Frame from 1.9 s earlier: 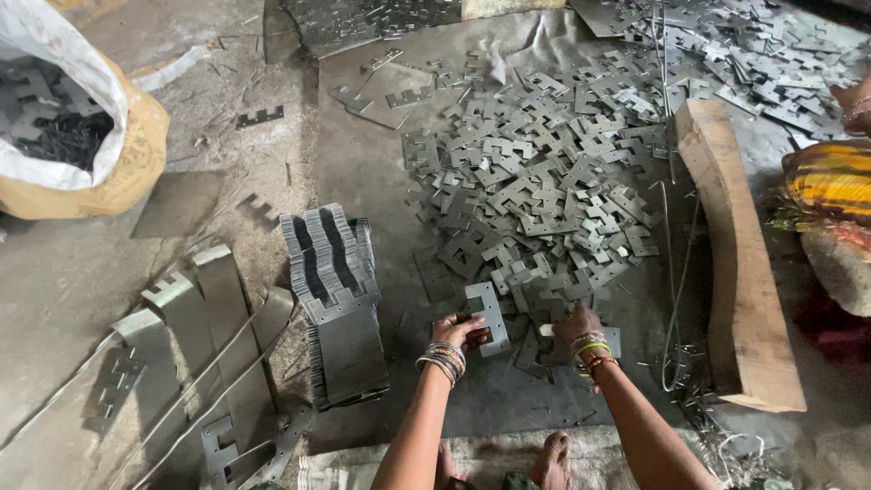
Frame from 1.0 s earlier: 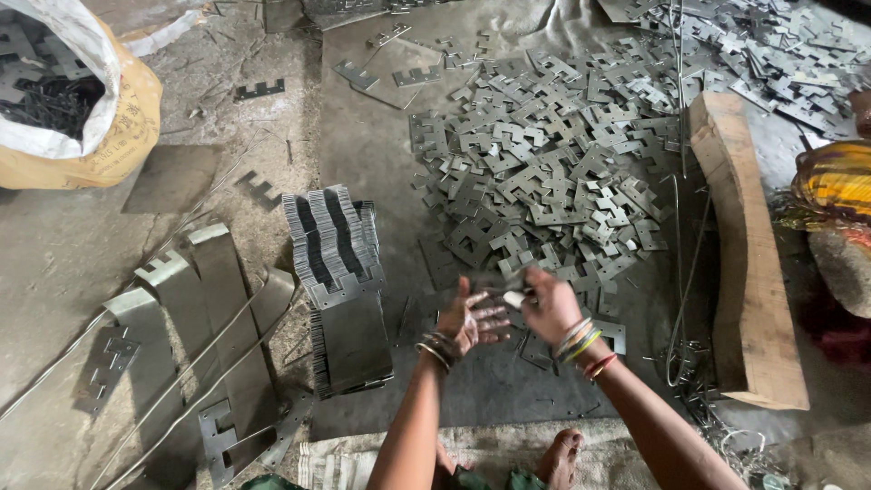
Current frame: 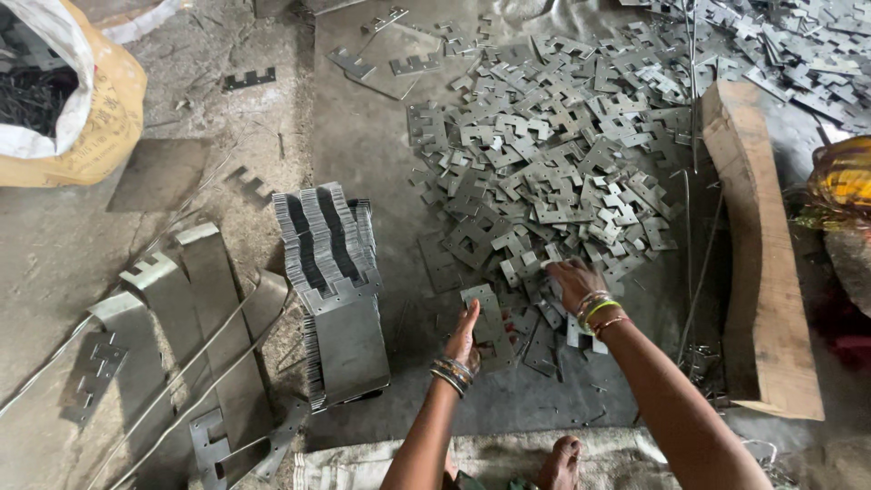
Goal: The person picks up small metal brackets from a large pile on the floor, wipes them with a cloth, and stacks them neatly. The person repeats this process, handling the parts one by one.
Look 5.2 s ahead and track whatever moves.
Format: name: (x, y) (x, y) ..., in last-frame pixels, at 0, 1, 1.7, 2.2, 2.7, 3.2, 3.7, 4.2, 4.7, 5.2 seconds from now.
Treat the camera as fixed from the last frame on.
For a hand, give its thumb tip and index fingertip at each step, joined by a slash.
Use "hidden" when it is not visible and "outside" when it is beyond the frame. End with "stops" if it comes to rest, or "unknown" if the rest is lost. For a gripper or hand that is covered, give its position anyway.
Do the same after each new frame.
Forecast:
left hand: (473, 299)/(493, 303) (482, 306)/(503, 319) (461, 300)/(497, 311) (461, 296)/(507, 310) (461, 296)/(496, 314) (467, 297)/(495, 304) (455, 294)/(502, 316) (456, 298)/(504, 314) (464, 296)/(467, 290) (450, 297)/(490, 304)
right hand: (569, 283)/(542, 262) (595, 342)/(577, 311) (540, 321)/(562, 299) (569, 307)/(552, 289) (582, 325)/(601, 291) (588, 315)/(590, 295) (542, 308)/(547, 279) (549, 295)/(544, 267) (540, 307)/(524, 287) (519, 296)/(524, 276)

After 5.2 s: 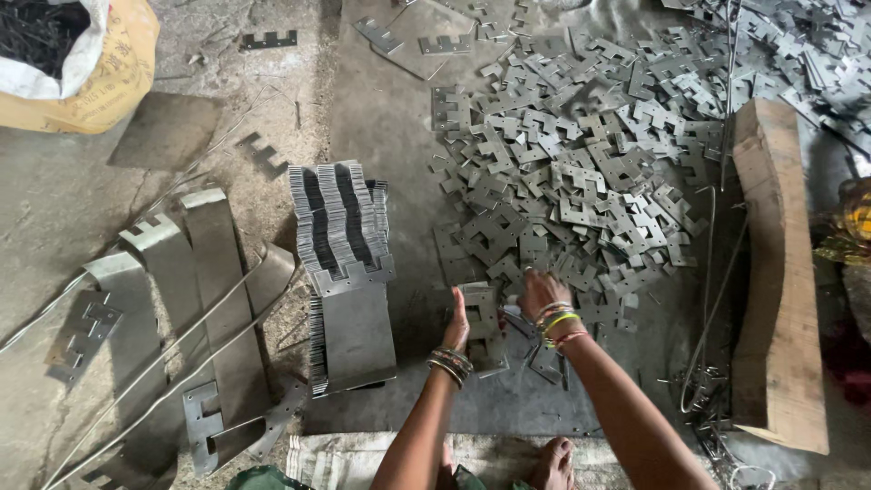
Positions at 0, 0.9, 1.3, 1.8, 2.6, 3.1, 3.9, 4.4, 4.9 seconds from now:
left hand: (452, 289)/(491, 300) (448, 290)/(450, 287) (459, 287)/(505, 314) (465, 294)/(504, 311) (463, 290)/(485, 299) (429, 286)/(474, 291) (469, 296)/(490, 298) (459, 297)/(492, 303) (475, 299)/(484, 303)
right hand: (521, 295)/(528, 275) (553, 310)/(547, 295) (599, 323)/(582, 294) (547, 316)/(541, 298) (523, 283)/(521, 278) (534, 269)/(544, 253) (551, 293)/(551, 275) (572, 277)/(570, 258) (577, 313)/(559, 294)

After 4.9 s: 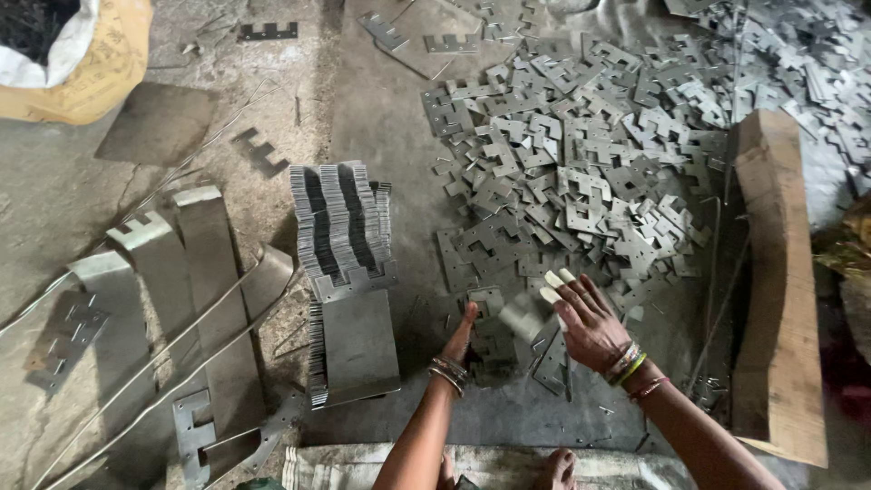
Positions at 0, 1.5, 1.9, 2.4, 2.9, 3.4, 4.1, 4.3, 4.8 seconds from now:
bunch of E-shaped metal plates: (490, 335) (493, 338) (491, 331) (489, 331) (502, 331) (500, 334) (464, 307) (458, 309) (460, 315)
left hand: (473, 303)/(481, 307) (485, 306)/(502, 306) (474, 299)/(506, 306) (476, 306)/(500, 313) (477, 303)/(514, 312) (490, 312)/(503, 311) (458, 290)/(478, 291) (448, 292)/(459, 289) (443, 286)/(465, 290)
right hand: (576, 321)/(559, 301) (571, 313)/(560, 297) (567, 310)/(552, 286) (561, 299)/(560, 267) (555, 306)/(571, 285) (573, 331)/(571, 298) (524, 286)/(515, 275) (512, 304)/(504, 269) (511, 312)/(506, 273)

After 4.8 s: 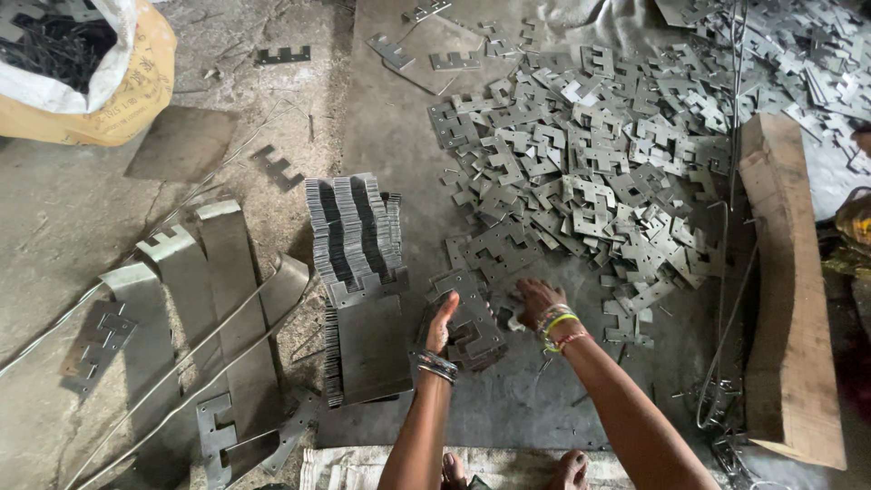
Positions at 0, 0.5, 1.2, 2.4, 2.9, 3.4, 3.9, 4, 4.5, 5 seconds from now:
bunch of E-shaped metal plates: (470, 321) (469, 318) (483, 325) (525, 358) (501, 345) (487, 347) (426, 318) (384, 325) (372, 298) (360, 296)
left hand: (452, 293)/(474, 297) (443, 287)/(456, 286) (463, 291)/(496, 288) (508, 375)/(513, 340) (444, 296)/(470, 284) (463, 364)/(449, 330) (393, 386)/(395, 381) (389, 394)/(390, 390) (391, 400)/(386, 399) (362, 393)/(362, 388)
right hand: (521, 319)/(515, 281) (531, 325)/(534, 297) (540, 306)/(545, 278) (514, 367)/(533, 325) (495, 360)/(520, 305) (510, 351)/(508, 321) (440, 335)/(454, 295) (412, 337)/(413, 298) (393, 309)/(370, 263) (408, 311)/(412, 263)

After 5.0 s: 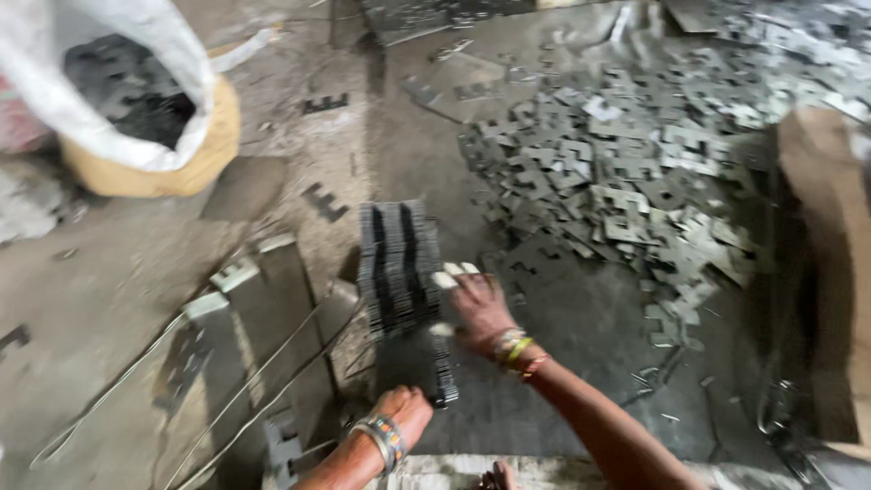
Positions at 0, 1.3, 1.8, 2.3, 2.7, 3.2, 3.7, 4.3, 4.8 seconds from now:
long bent wire loop: hidden (656, 323) (642, 314) (584, 287) (691, 356) (744, 301) (762, 316) stops
left hand: (410, 411)/(410, 407) (410, 388)/(412, 385) (419, 384)/(419, 382) (424, 392)/(421, 392) (434, 387)/(433, 389) (507, 363)/(489, 350) (480, 362)/(465, 343) (479, 338)/(475, 325) (538, 329)/(527, 319)
right hand: (450, 328)/(451, 281) (605, 368)/(617, 366) (650, 346)/(653, 310) (618, 316)/(608, 299) (741, 383)/(723, 356) (735, 359)/(743, 342) (642, 322)/(636, 310) (643, 330)/(639, 321) (604, 308)/(614, 300)

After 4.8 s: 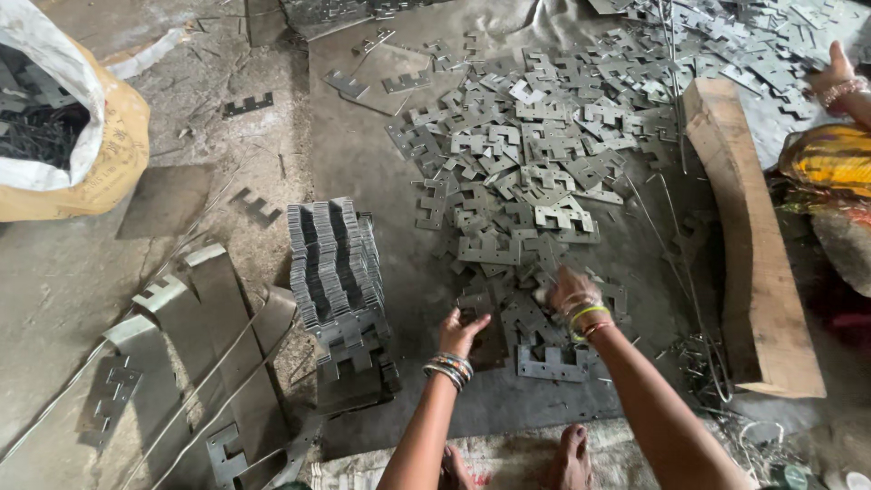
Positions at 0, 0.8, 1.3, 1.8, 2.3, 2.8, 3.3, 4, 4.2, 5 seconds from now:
small bunch of E-shaped metal plates: (480, 327) (480, 336) (468, 315) (473, 316) (478, 330) (467, 322) (466, 323) (482, 332) (488, 330) (496, 338)
left hand: (490, 312)/(480, 304) (481, 310)/(467, 294) (465, 294)/(456, 293) (448, 289)/(460, 288) (465, 295)/(490, 303) (448, 295)/(469, 300) (430, 295)/(468, 299) (474, 304)/(497, 317) (477, 301)/(498, 307) (482, 302)/(510, 317)
right hand: (551, 284)/(560, 275) (515, 287)/(518, 259) (510, 274)/(508, 261) (516, 270)/(517, 258) (506, 265)/(511, 232) (506, 268)/(495, 250) (490, 271)/(487, 261) (549, 272)/(574, 255) (557, 264)/(566, 258) (561, 269)/(577, 254)

